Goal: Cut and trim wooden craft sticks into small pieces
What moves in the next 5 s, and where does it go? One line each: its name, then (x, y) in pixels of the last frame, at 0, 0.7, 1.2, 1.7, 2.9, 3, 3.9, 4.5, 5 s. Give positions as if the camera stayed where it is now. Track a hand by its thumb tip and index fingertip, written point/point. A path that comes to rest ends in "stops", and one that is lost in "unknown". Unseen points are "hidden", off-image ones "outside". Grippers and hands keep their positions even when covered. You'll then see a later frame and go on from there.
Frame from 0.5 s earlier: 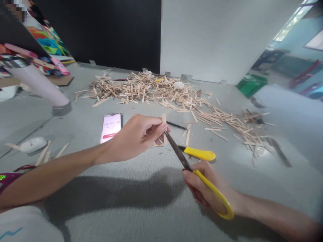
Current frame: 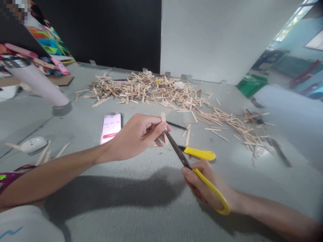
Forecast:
scissors with yellow and red handles: (193, 172) (197, 167) (199, 168) (197, 170) stops
left hand: (170, 125)/(169, 137) (167, 127)/(161, 142) (162, 128)/(165, 138) (166, 124)/(166, 135) (167, 129)/(164, 142) (166, 129)/(162, 143) (166, 124)/(166, 137) (170, 125)/(168, 139) (167, 127)/(166, 138)
right hand: (175, 173)/(197, 191) (179, 170)/(205, 196) (186, 166)/(214, 196) (196, 167)/(209, 201) (179, 173)/(207, 181) (179, 174)/(207, 186) (196, 161)/(202, 201) (182, 164)/(200, 197) (188, 162)/(210, 202)

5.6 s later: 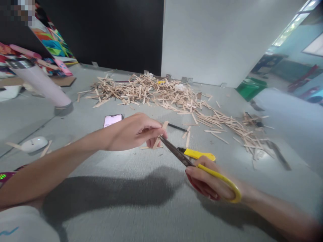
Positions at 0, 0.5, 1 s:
left hand: (168, 131)/(156, 148) (172, 132)/(156, 151) (165, 136)/(164, 151)
right hand: (183, 168)/(205, 193) (185, 167)/(211, 191) (190, 163)/(214, 188)

